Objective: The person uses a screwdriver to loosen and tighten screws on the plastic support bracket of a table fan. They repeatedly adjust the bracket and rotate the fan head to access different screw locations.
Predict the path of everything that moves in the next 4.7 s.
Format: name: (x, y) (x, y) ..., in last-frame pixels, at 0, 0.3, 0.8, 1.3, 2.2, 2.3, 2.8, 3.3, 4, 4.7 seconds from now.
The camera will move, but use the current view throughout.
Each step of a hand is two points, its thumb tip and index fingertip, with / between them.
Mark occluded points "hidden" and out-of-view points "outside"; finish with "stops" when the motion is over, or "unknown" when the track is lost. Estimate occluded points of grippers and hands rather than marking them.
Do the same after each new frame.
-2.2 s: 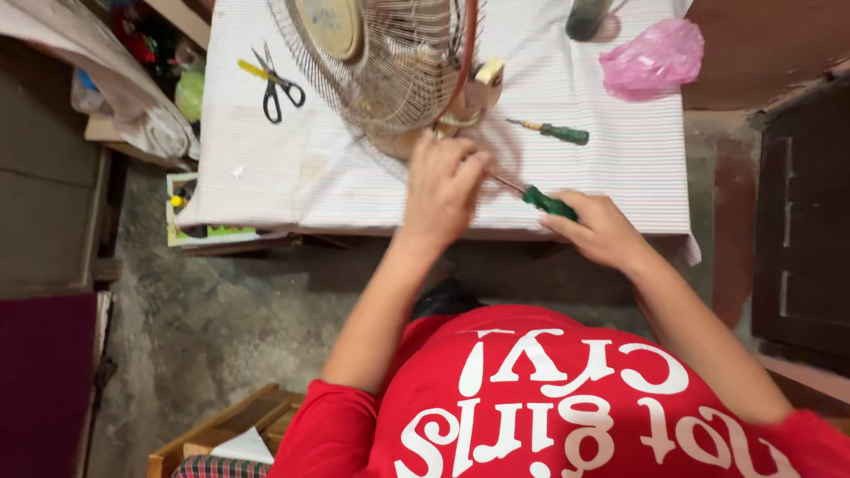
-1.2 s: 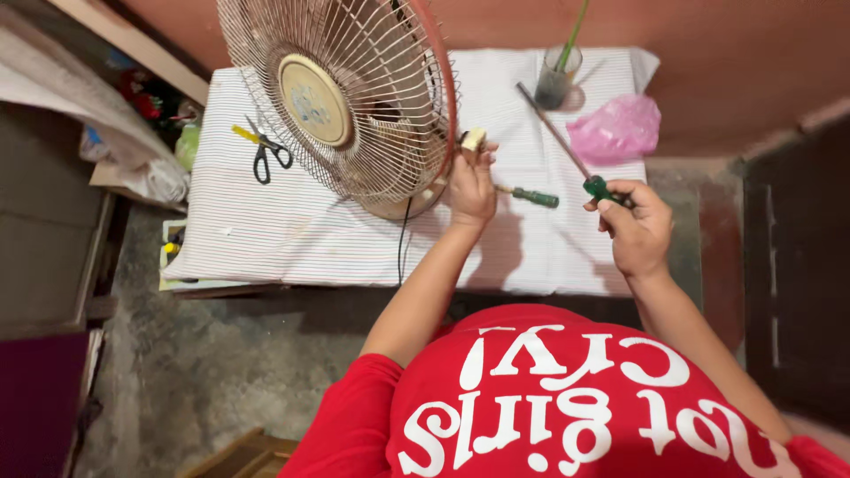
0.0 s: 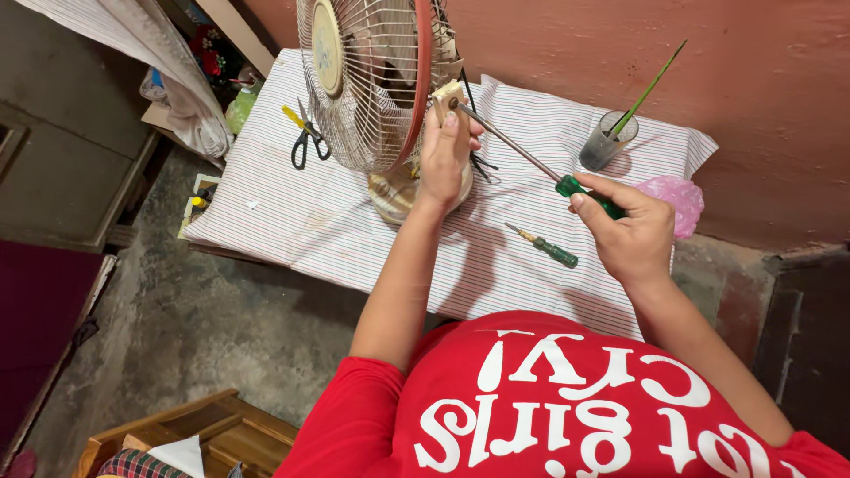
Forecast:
table fan: (381, 86) (379, 86) (380, 88) (377, 83) (371, 124) (375, 130) (383, 104) (386, 91) (391, 81) (381, 87)
long screwdriver with bright green handle: (547, 171) (546, 168) (564, 151) (557, 152) (552, 212) stops
short screwdriver with dark green handle: (545, 246) (545, 246) (545, 246) (545, 246) (526, 243) (534, 244) (514, 148) (497, 140) (521, 126) (524, 225)
left hand: (447, 117)/(460, 100) (449, 114)/(461, 97) (455, 113)/(468, 101) (452, 113)/(464, 96) (434, 111)/(461, 115) (443, 112)/(471, 114) (444, 105)/(481, 108) (449, 112)/(485, 116) (463, 116)/(494, 128) (434, 118)/(481, 121)
right hand: (576, 200)/(578, 178) (575, 196)/(578, 174) (592, 172)/(597, 149) (582, 174)/(576, 152) (530, 253)/(542, 243) (526, 254)/(537, 248) (513, 165)/(511, 127) (500, 161)/(492, 120) (527, 147)/(502, 114) (530, 233)/(520, 218)

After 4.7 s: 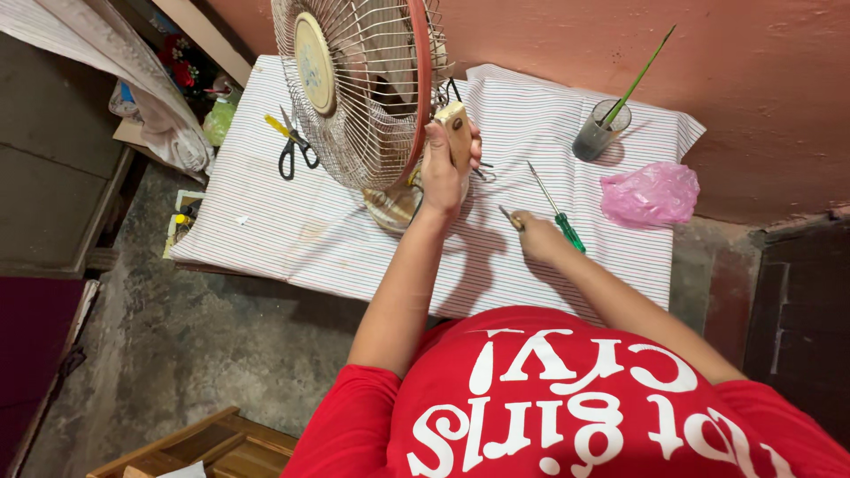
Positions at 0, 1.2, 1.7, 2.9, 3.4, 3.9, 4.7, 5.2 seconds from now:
short screwdriver with dark green handle: (517, 223) hidden hidden hidden (539, 220) stops
left hand: (425, 125)/(471, 125) (437, 138)/(470, 122) (440, 141)/(476, 127) (441, 139)/(480, 127) (442, 134)/(488, 137) (440, 137)/(479, 125) (442, 133)/(487, 130) (439, 129)/(485, 132)
right hand: (523, 231)/(512, 216) (472, 139)/(471, 129) (473, 137)/(482, 132) (476, 140)/(483, 137) (491, 140)/(482, 126) (478, 136)/(482, 132) (491, 140)/(478, 126) (474, 141)/(478, 127)

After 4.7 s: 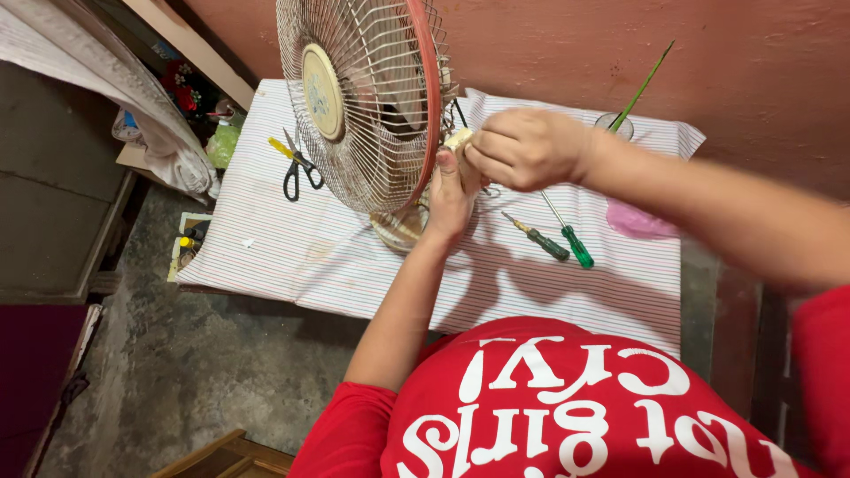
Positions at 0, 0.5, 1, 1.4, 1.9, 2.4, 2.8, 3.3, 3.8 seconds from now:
table fan: (371, 112) (375, 119) (372, 120) (373, 123) (375, 122) (374, 125) stops
left hand: (437, 152)/(482, 146) (434, 147)/(480, 148) (439, 157)/(479, 141) (442, 154)/(486, 147) (443, 158)/(479, 139) (442, 161)/(484, 150) (443, 162)/(482, 148) (441, 160)/(479, 144) (439, 171)/(482, 160)
right hand: (487, 159)/(473, 146) (470, 160)/(473, 146) (468, 151)/(479, 148) (473, 159)/(474, 147) (477, 162)/(482, 151) (481, 162)/(478, 151) (478, 165)/(479, 152) (475, 159)/(477, 146) (479, 191)/(490, 155)

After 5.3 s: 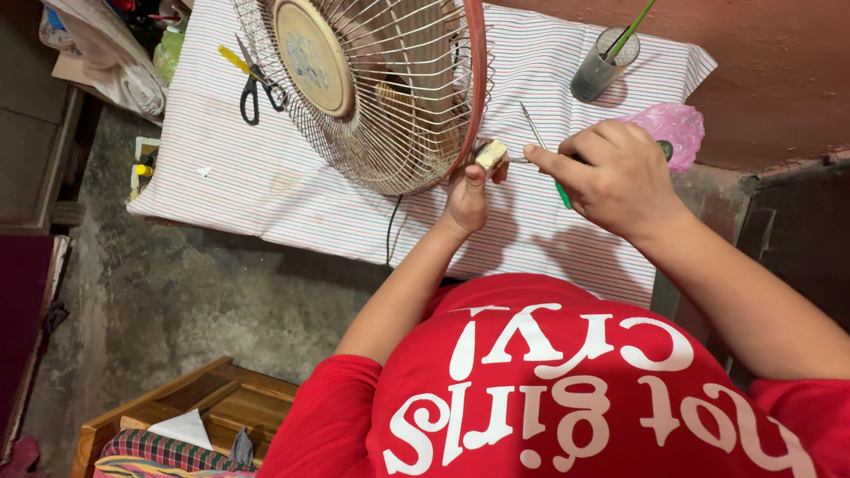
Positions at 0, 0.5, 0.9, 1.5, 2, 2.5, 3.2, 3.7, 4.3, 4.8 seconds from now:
table fan: (372, 86) (371, 81) (416, 54) (469, 53) (468, 37) (505, 79) (491, 94) (551, 109) (403, 39) (338, 10)
short screwdriver with dark green handle: (571, 157) (546, 178) (531, 191) (514, 206) hidden hidden hidden hidden (592, 103) (466, 23)
left hand: (471, 171)/(505, 166) (453, 208)/(454, 188) (250, 85)/(247, 73) outside (280, 12)/(307, 2) (317, 85)/(300, 40) (302, 63)/(295, 30) (243, 39)/outside outside outside
right hand: (556, 167)/(528, 153) (487, 166)/(487, 163) (492, 167)/(488, 150) (628, 175)/(605, 155) (668, 89)/(635, 88) (646, 33)/(620, 24) (664, 88)/(644, 62) (658, 82)/(640, 49) (619, 84)/(598, 128) (489, 30)/outside

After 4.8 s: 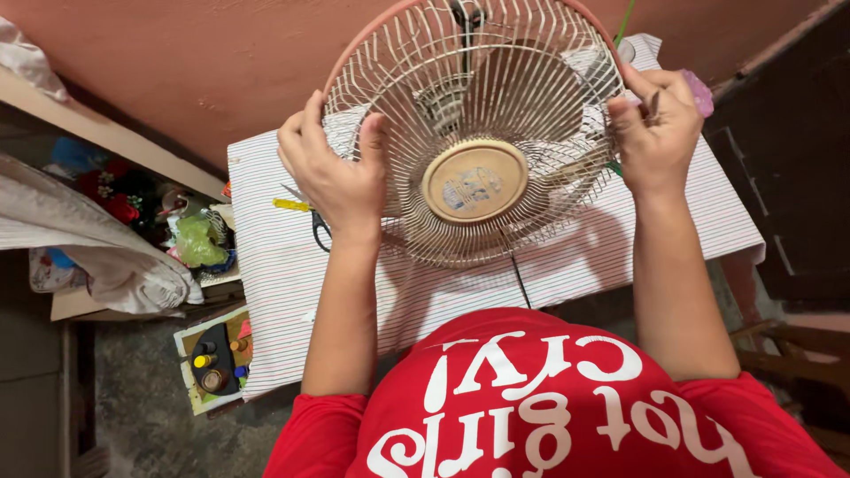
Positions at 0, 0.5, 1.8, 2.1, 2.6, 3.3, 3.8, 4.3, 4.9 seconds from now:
table fan: (475, 139) (469, 140) (492, 133) (520, 143) (537, 143) (537, 144) (518, 157) (432, 191) (481, 169)
short screwdriver with dark green handle: (653, 109) (667, 129) (657, 124) (662, 122) (642, 106) (636, 91) hidden hidden (576, 203)
left hand: (379, 115)/(315, 95) (377, 109)/(318, 93) (602, 165)/(585, 132) (589, 168)/(567, 140) (584, 171)/(553, 152) (589, 178)/(564, 151) (576, 196)/(530, 174) (371, 255)/(401, 222) (383, 252)/(400, 226)
right hand: (609, 105)/(620, 69) (618, 107)/(625, 80) (603, 153)/(598, 117) (618, 144)/(609, 115) (633, 119)/(624, 116) (616, 106)/(602, 99) (616, 123)/(608, 114) (540, 191)/(533, 186) (667, 105)/(604, 83)

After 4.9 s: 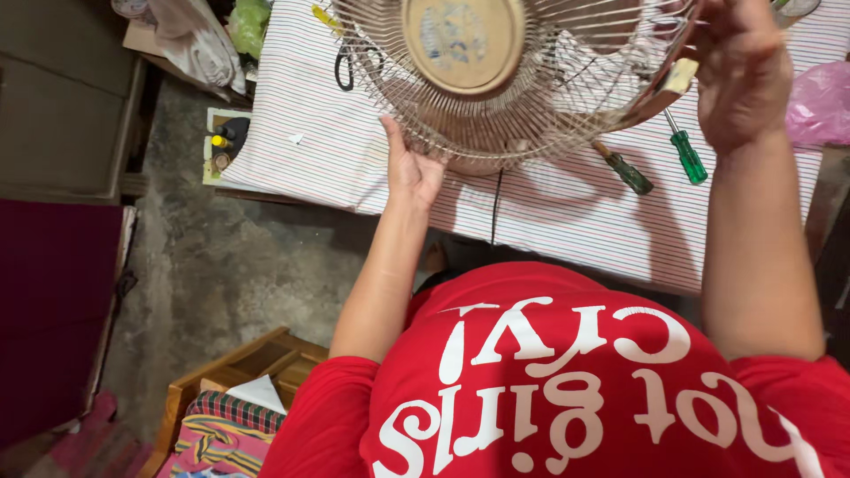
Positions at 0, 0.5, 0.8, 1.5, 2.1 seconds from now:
table fan: (511, 66) (525, 69) (523, 87) (506, 96) (514, 94)
short screwdriver with dark green handle: (620, 166) (620, 166) (620, 166) (620, 166) (609, 187)
left hand: (383, 120)/(419, 108) (418, 116)/(414, 84) (433, 134)/(418, 88) (446, 134)/(423, 88) (481, 135)/(494, 63)
right hand: (760, 58)/(708, 6) outside (690, 17)/(646, 3) (644, 44)/(597, 51) (609, 204)/(624, 182)

